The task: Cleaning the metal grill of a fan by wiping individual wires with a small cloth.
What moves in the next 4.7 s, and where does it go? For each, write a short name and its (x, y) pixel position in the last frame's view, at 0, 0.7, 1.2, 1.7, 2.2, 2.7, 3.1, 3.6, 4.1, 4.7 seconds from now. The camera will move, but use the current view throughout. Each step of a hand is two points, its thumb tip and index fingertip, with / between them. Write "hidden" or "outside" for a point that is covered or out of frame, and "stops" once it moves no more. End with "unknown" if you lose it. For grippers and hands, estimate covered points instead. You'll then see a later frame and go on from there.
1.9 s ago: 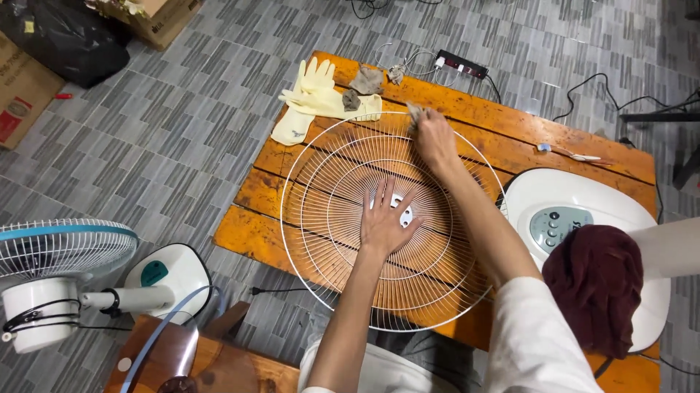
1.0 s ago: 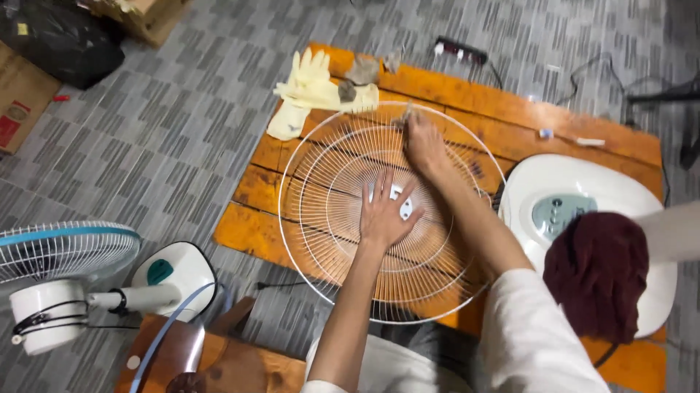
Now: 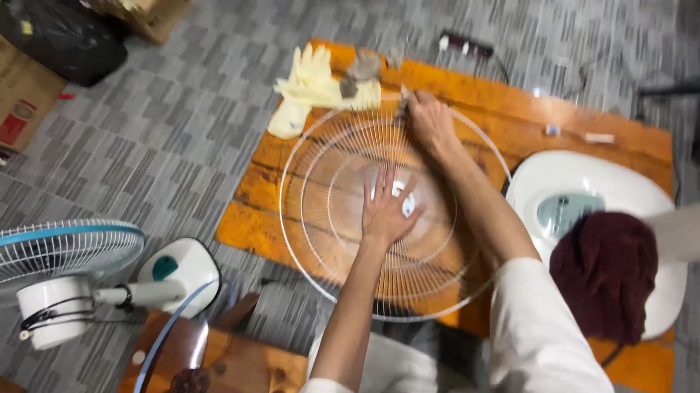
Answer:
small grey cloth: (405, 102) (412, 112) (421, 99) (409, 111) (396, 116) (393, 126) (394, 116) (385, 137) (391, 99) (392, 116)
right hand: (411, 121)/(410, 112) (420, 123)/(419, 120) (428, 123)/(431, 104) (414, 124)/(414, 121) (400, 118)/(400, 113) (404, 126)/(404, 117) (397, 119)/(398, 117) (395, 145)/(395, 137) (389, 113)/(387, 106) (396, 131)/(393, 128)

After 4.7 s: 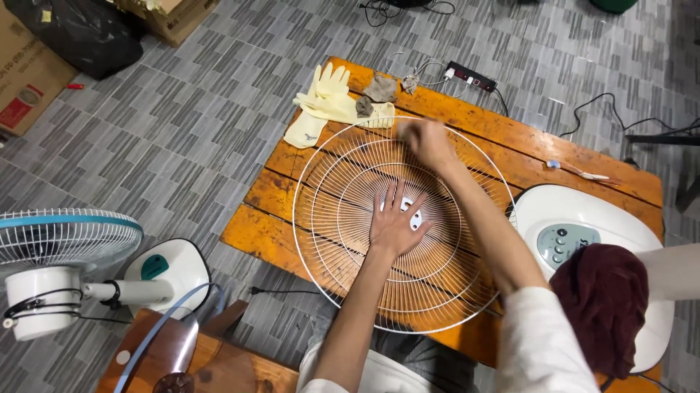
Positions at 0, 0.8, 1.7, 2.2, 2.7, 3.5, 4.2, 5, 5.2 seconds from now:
small grey cloth: (404, 130) (400, 115) (393, 140) (392, 120) (386, 131) (387, 115) (351, 129) (315, 142) (368, 113)
left hand: (435, 220)/(426, 194) (433, 220)/(426, 193) (434, 217)/(427, 193) (432, 219)/(426, 196) (431, 221)/(423, 202) (430, 222)/(425, 198) (415, 219)/(412, 199) (409, 218)/(397, 193) (411, 221)/(407, 200)
right hand: (406, 144)/(403, 141) (403, 128)/(404, 127) (405, 138)/(402, 135) (394, 132)/(394, 128) (390, 133)/(390, 131) (387, 130)/(389, 128) (346, 128)/(346, 125) (326, 149)/(321, 147) (358, 129)/(356, 124)

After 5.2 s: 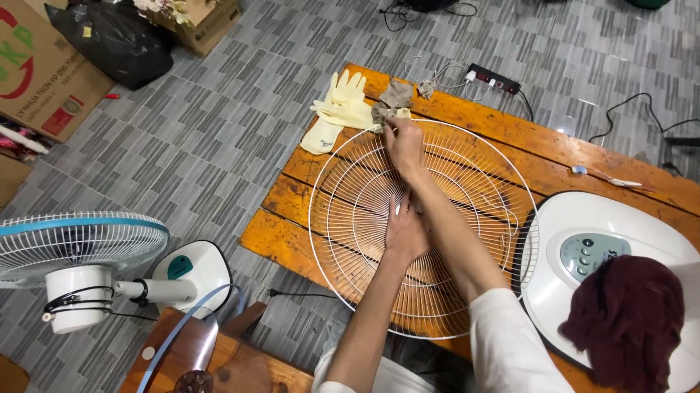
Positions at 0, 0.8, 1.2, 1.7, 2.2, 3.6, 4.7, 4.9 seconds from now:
small grey cloth: (387, 118) (386, 122) (385, 126) (385, 120) (389, 122) (397, 137) (403, 135) (412, 121)
left hand: (430, 227)/(426, 205) (441, 231)/(434, 211) (436, 227)/(431, 209) (432, 233)/(432, 203) (432, 233)/(430, 210) (436, 227)/(435, 212) (437, 230)/(434, 211) (444, 229)/(439, 206)
right hand: (378, 134)/(375, 129) (383, 131)/(385, 129) (384, 133)/(381, 132) (383, 132)/(383, 132) (391, 133)/(389, 132) (397, 138)/(398, 140) (405, 137)/(405, 137) (410, 129)/(410, 130)

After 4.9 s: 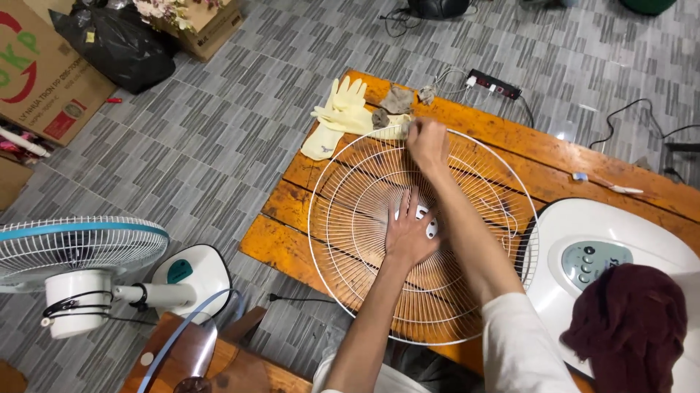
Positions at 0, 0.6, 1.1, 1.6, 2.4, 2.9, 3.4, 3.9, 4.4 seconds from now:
small grey cloth: (409, 128) (403, 141) (414, 131) (407, 143) (414, 135) (415, 137) (423, 136) stops
right hand: (407, 136)/(407, 137) (408, 146)/(407, 146) (414, 139)/(413, 138) (416, 146)/(416, 145) (414, 140)/(415, 140) (417, 143)/(417, 144) (424, 141)/(423, 144) (427, 141)/(426, 141) (429, 136)/(427, 137)

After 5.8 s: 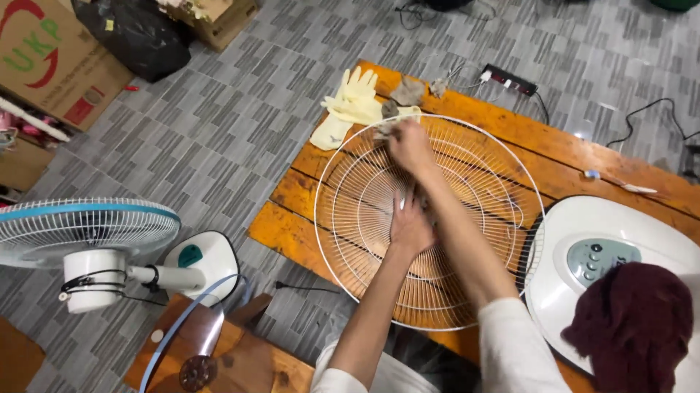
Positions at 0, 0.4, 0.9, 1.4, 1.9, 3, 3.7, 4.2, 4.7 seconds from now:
small grey cloth: (385, 131) (372, 136) (411, 135) (407, 152) (386, 144) (385, 128) (386, 135) (373, 144) (375, 143)
left hand: (441, 230)/(437, 211) (437, 226)/(430, 202) (443, 227)/(441, 204) (444, 232)/(437, 207) (423, 218)/(423, 193) (419, 220)/(426, 195) (433, 222)/(428, 201) (435, 225)/(427, 203) (426, 220)/(422, 192)
right hand: (394, 140)/(392, 136) (375, 140)/(372, 133) (411, 141)/(410, 134) (400, 159)/(398, 154) (384, 144)/(384, 141) (386, 133)/(387, 132) (386, 137)/(388, 137) (375, 150)/(373, 150) (376, 149)/(375, 147)

